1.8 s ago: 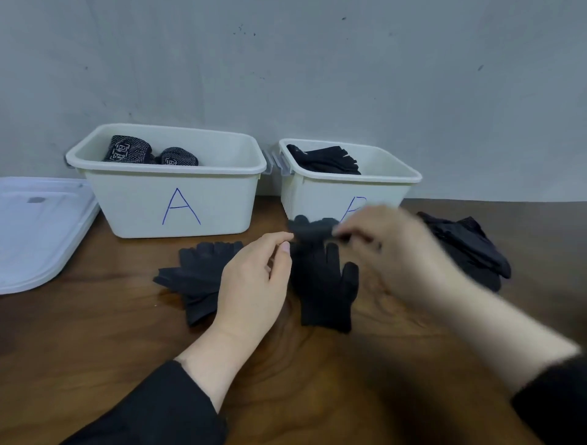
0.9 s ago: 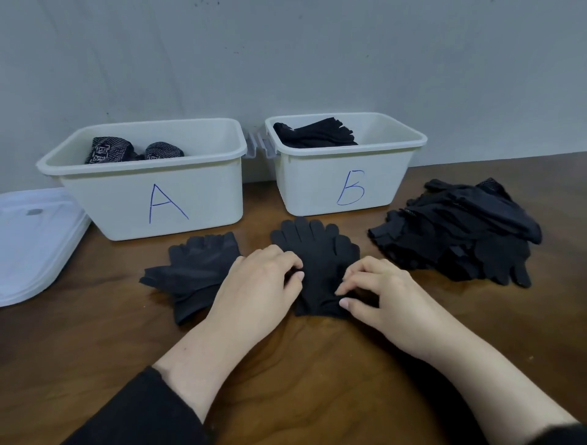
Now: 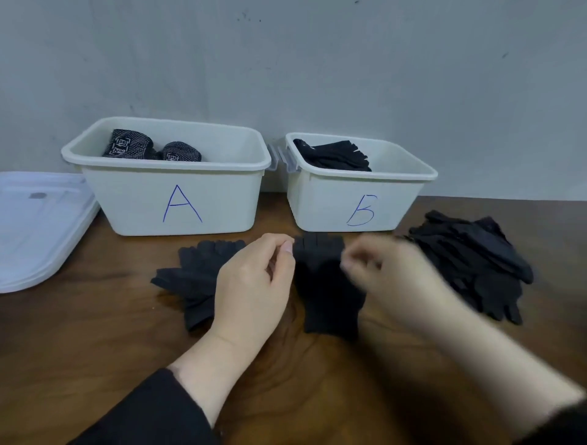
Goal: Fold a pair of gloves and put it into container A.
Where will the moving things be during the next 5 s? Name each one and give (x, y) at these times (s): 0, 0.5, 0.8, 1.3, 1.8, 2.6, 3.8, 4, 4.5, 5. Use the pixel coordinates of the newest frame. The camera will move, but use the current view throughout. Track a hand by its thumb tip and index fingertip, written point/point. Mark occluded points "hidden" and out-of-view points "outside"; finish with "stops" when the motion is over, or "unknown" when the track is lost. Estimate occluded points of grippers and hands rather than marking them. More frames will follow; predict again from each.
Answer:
black dotted grip glove: (321, 261) (325, 284) (324, 284) (316, 283) (277, 285) (272, 284) (272, 284) (272, 284) (275, 278) (276, 273)
black dotted grip glove: hidden hidden hidden hidden hidden hidden (473, 267) (448, 301) (389, 242) (361, 298)
left hand: (283, 243)/(294, 244) (310, 274)/(303, 259) (307, 273)/(307, 250) (293, 268)/(302, 245) (263, 278)/(264, 267) (393, 285)/(389, 288) (403, 269)/(404, 243) (385, 288)/(393, 299) (294, 327)/(290, 308) (291, 321)/(291, 314)
right hand: (342, 267)/(342, 271) (351, 297)/(354, 274) (346, 292)/(341, 267) (338, 291)/(325, 268) (289, 292)/(289, 274) (413, 284)/(417, 265) (479, 204)/(461, 205) (431, 235)/(422, 233) (405, 232)/(398, 229) (360, 345)/(347, 338)

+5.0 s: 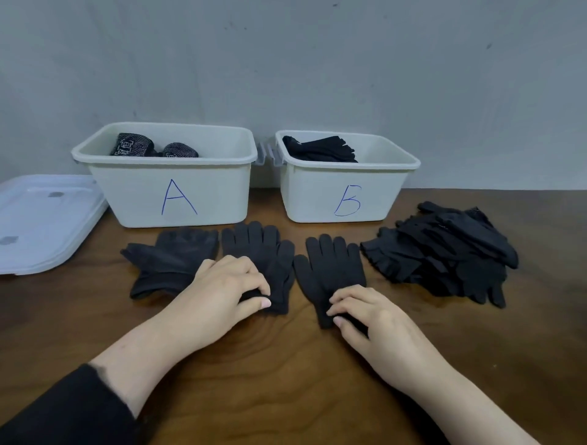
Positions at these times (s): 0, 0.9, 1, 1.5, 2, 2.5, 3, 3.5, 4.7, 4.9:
black dotted grip glove: (261, 257) (346, 245) (354, 232) (328, 253) (333, 269) (337, 276) (340, 280) (338, 281) (336, 275) (334, 273)
black dotted grip glove: (332, 273) (323, 298) (323, 298) (323, 298) (323, 298) (339, 313) (343, 319) (337, 314) (337, 282) (336, 280)
left hand: (271, 298)/(273, 293) (281, 247)/(290, 244) (280, 251)/(284, 243) (278, 252)/(285, 245) (313, 294)/(311, 262) (327, 309)/(332, 294) (324, 309)/(324, 312) (339, 343)/(341, 297) (327, 294)/(334, 269) (329, 295)/(333, 265)
right hand: (335, 320)/(324, 314) (363, 209)/(354, 209) (359, 194)/(359, 198) (349, 265)/(336, 258) (338, 311)/(328, 303) (348, 332)/(339, 312) (347, 321)/(346, 316) (348, 321)/(344, 315) (347, 312)/(337, 279) (346, 298)/(337, 280)

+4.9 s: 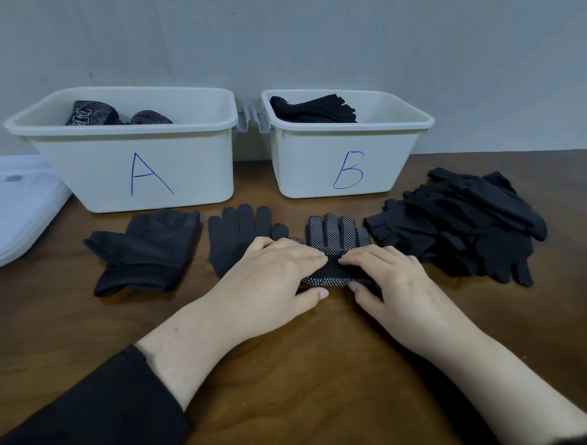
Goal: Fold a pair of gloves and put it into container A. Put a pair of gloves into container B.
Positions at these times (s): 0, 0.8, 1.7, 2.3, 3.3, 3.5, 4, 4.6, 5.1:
black dotted grip glove: (334, 255) (340, 247) (346, 219) (314, 216) (151, 98) (153, 126) (150, 116) stops
black dotted grip glove: (334, 271) (338, 249) (341, 218) (303, 215) (133, 95) (141, 124) (144, 116) stops
left hand: (329, 283)/(333, 247) (316, 239)/(318, 220) (264, 199)/(274, 196) (284, 184)/(297, 194) (65, 106)/(70, 127) (60, 102)/(63, 122) (56, 88)/(73, 105) (333, 224)/(338, 219) (369, 231)/(372, 218)
right hand: (349, 285)/(337, 264) (346, 225)/(339, 228) (348, 212)/(341, 210) (311, 196)/(293, 196) (137, 85)/(141, 87) (140, 115)/(166, 110) (112, 37)/(112, 45) (339, 240)/(325, 234) (420, 214)/(411, 209)

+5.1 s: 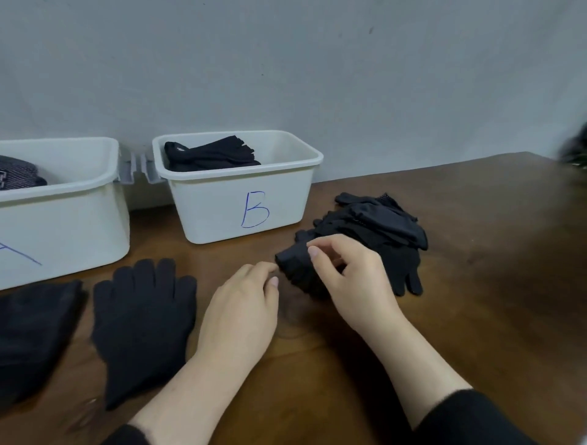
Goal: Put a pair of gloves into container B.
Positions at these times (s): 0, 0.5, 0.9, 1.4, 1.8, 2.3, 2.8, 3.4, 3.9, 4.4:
black fingerless glove: (32, 338) (32, 338) (32, 338) (32, 338) (32, 338) (32, 338) (32, 338) (32, 338) (32, 338) (27, 323)
black fingerless glove: (390, 223) (382, 218) (389, 213) (315, 221) (303, 276) (246, 269) (228, 289) (233, 275) (210, 308) (222, 318)
black dotted grip glove: hidden hidden hidden (350, 282) (337, 320) (310, 305) (364, 190) (353, 234) stops
left hand: (273, 272)/(277, 257) (303, 273)/(303, 254) (311, 266)/(305, 234) (283, 255)/(261, 220) (288, 293)/(289, 283) (214, 250)/(223, 247) (182, 247)/(201, 244) (184, 236)/(197, 226) (101, 302)/(110, 304) (42, 375)/(48, 344)
right hand: (315, 249)/(307, 245) (390, 231)/(389, 225) (424, 193)/(412, 190) (349, 195)/(336, 205) (329, 244)/(320, 245) (326, 307)/(318, 298) (396, 170)/(365, 163) (272, 277)/(279, 277) (213, 333)/(214, 327) (117, 382)/(119, 365)

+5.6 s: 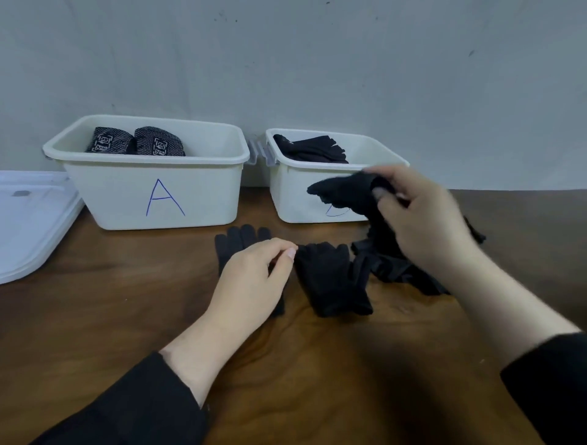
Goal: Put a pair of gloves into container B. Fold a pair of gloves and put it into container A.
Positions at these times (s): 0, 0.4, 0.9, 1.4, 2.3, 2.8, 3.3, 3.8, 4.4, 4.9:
black fingerless glove: (360, 195) (323, 258) (327, 264) (330, 268) (322, 250) (405, 131) (306, 119) (294, 149) (313, 149) (313, 149)
black fingerless glove: (332, 278) (330, 302) (347, 289) (343, 294) (321, 259) (404, 140) (305, 123) (297, 154) (313, 154) (313, 154)
left hand: (290, 247)/(301, 246) (324, 289)/(331, 273) (339, 307)/(345, 284) (342, 292)/(335, 300) (319, 215)/(312, 223) (265, 175)/(269, 176) (268, 148)/(276, 143) (279, 171)/(281, 169) (284, 151)/(283, 155) (335, 237)/(338, 230)
right hand: (379, 191)/(362, 176) (338, 293)/(323, 278) (362, 275)/(365, 291) (350, 281)/(354, 277) (350, 233)/(345, 195) (433, 104)/(426, 96) (333, 105)/(334, 111) (296, 140)/(295, 133) (306, 102)/(304, 109) (342, 275)/(331, 272)

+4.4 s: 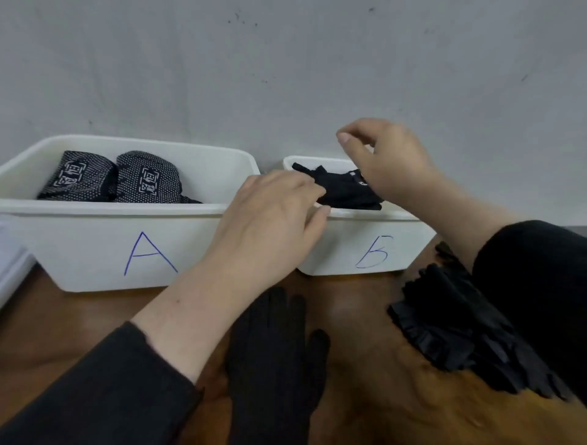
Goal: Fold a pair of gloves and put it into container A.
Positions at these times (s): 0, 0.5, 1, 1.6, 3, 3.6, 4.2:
black dotted grip glove: (275, 367) (275, 367) (275, 367) (275, 367) (272, 328) (257, 307) (339, 327)
black dotted grip glove: (492, 308) (492, 308) (492, 308) (530, 281) (439, 337) (403, 432) outside
left hand: (320, 204)/(314, 205) (391, 330)/(388, 312) (427, 377)/(417, 343) (464, 371)/(445, 305) outside/(288, 389) (242, 370)/(238, 386) (361, 406)/(403, 393)
right hand: (345, 134)/(340, 142) (397, 381)/(378, 370) (488, 338)/(488, 323) (564, 245)/(556, 269) (440, 321)/(433, 317) outside/(361, 441) (401, 379)/(377, 372)

